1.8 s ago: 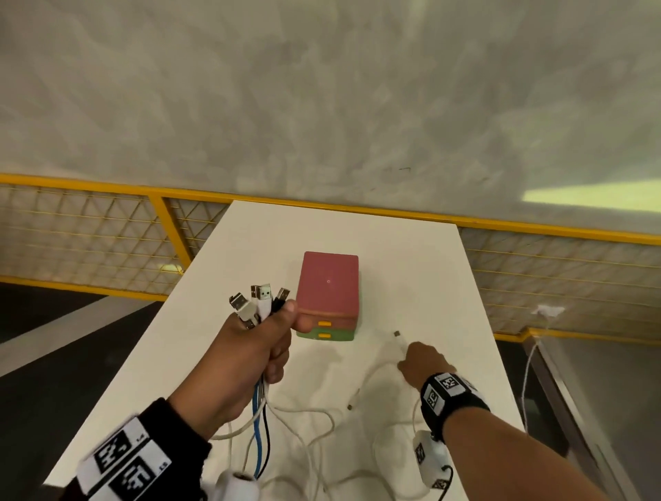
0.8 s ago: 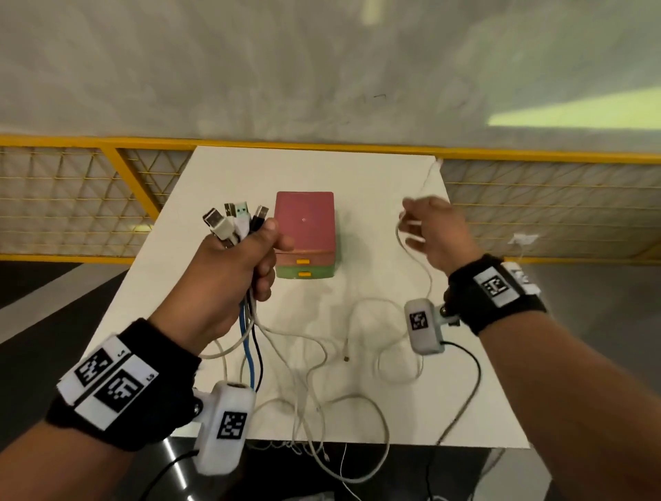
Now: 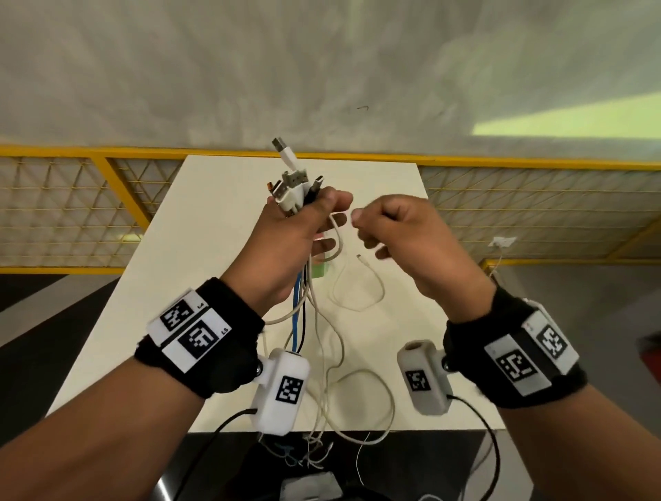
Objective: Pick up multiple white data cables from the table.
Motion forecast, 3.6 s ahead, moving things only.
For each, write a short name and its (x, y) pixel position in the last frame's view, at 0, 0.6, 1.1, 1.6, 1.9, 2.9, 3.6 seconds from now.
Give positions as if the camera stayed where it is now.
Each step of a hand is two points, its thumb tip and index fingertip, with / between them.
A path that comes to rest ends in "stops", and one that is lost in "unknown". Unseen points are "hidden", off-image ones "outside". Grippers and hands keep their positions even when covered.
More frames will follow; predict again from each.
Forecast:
bundle of white, blue and black data cables: (301, 253) (221, 308) (306, 252) (252, 349) (208, 289) (274, 313) (61, 204)
single white data cable: (339, 248) (350, 268) (321, 279) (354, 282) (345, 305) (357, 255) outside
left hand: (331, 193)/(348, 203) (264, 279)/(265, 303) (336, 233)/(334, 239) (274, 360)/(269, 352) (254, 263)/(245, 274) (327, 303)/(328, 294) (94, 65)/(158, 117)
right hand: (356, 210)/(357, 231) (407, 225)/(403, 227) (329, 243)/(305, 238) (383, 239)/(381, 236) (378, 226)/(365, 223) (369, 206)/(354, 206) (383, 403)/(392, 385)

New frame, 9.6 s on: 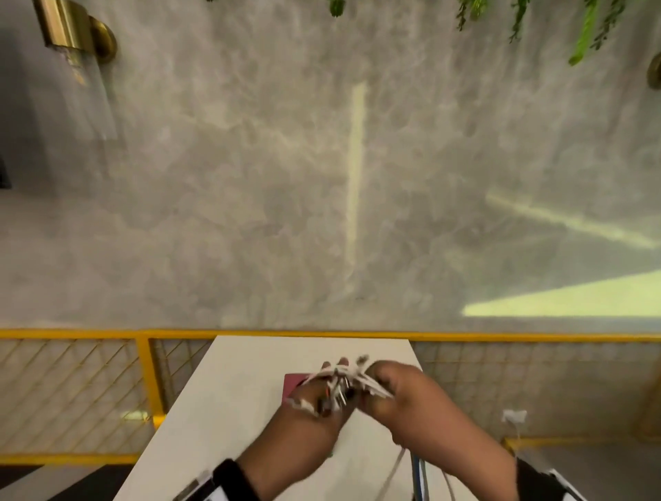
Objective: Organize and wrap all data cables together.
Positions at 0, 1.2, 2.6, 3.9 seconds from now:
bundle of white, blue and black data cables: (343, 388) (322, 438) (317, 449) (307, 463)
left hand: (366, 387)/(371, 369) (362, 411)/(381, 430) (327, 408)/(333, 399) (321, 407)/(329, 401)
right hand: (354, 397)/(361, 401) (339, 486)/(334, 486) outside/(338, 497) outside/(297, 443)

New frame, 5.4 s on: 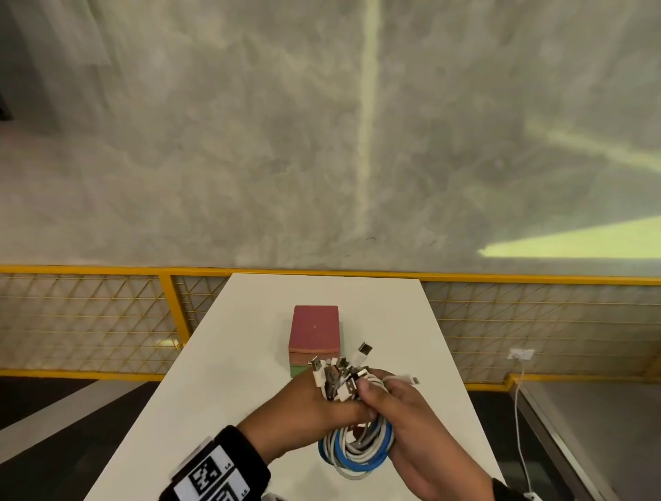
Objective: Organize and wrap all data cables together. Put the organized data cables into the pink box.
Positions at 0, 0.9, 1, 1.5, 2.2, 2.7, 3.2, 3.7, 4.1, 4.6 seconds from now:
bundle of white, blue and black data cables: (354, 426) (343, 461) (338, 468) (307, 428) (289, 404) (284, 415) (290, 394) (295, 345) (316, 391) (320, 400)
pink drawer with yellow handle: (310, 356) (310, 356) (310, 356) (310, 356) (310, 356) (310, 356) (313, 366) (314, 389) (319, 395) (319, 405)
left hand: (374, 408)/(388, 390) (356, 449)/(358, 394) (350, 454)/(356, 401) (306, 405)/(307, 381) (293, 386)/(298, 377) (288, 397)/(291, 385) (294, 376)/(297, 370) (294, 329)/(295, 322) (329, 368)/(324, 369) (317, 367)/(305, 356)
right hand: (351, 384)/(344, 375) (345, 408)/(319, 423) (338, 420)/(312, 432) (340, 380)/(328, 398) (314, 368)/(311, 375) (314, 358)/(313, 364) (308, 393)/(305, 392) (312, 422)/(309, 428) (308, 431)/(307, 437) (315, 439)/(299, 447)

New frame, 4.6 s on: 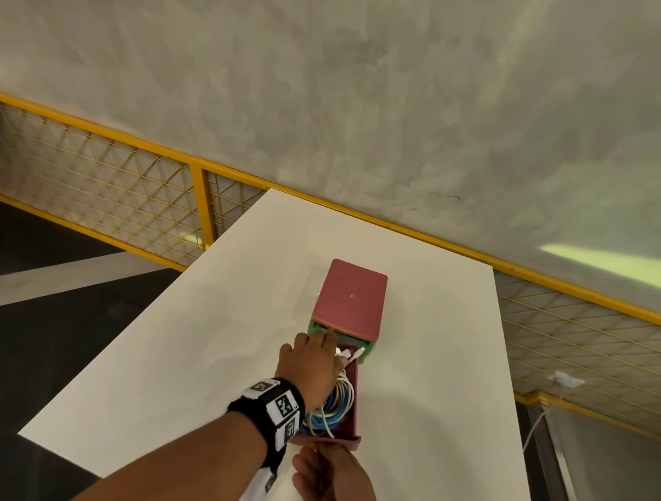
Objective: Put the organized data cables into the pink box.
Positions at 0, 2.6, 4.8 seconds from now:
bundle of white, blue and black data cables: (335, 398) (347, 392) (347, 390)
pink drawer with yellow handle: (333, 408) (338, 395) hidden
left hand: (343, 356)/(331, 332) (339, 383)/(357, 335) (337, 381)/(352, 352)
right hand: (315, 441)/(293, 449) (319, 415)/(310, 425) unknown

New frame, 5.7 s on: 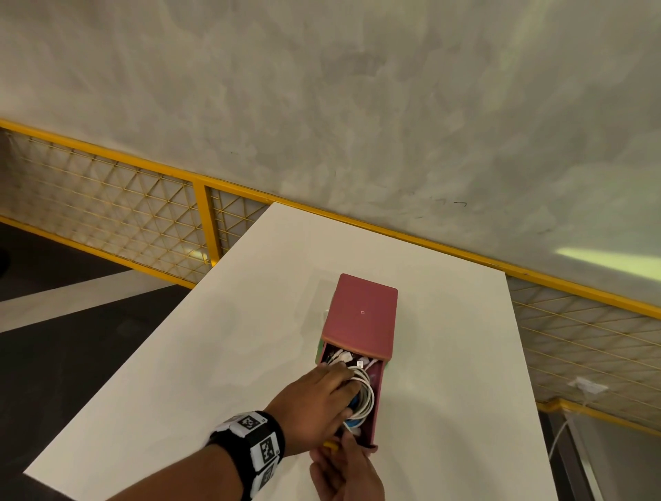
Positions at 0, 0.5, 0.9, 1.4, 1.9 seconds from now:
bundle of white, blue and black data cables: (357, 398) (355, 383) (353, 375) (353, 365) (365, 362)
pink drawer with yellow handle: hidden (351, 396) (351, 394) (357, 383) (370, 373)
left hand: (348, 415)/(356, 390) (331, 410)/(349, 381) (340, 405)/(358, 382) (339, 417)/(359, 390) (342, 389)/(356, 352)

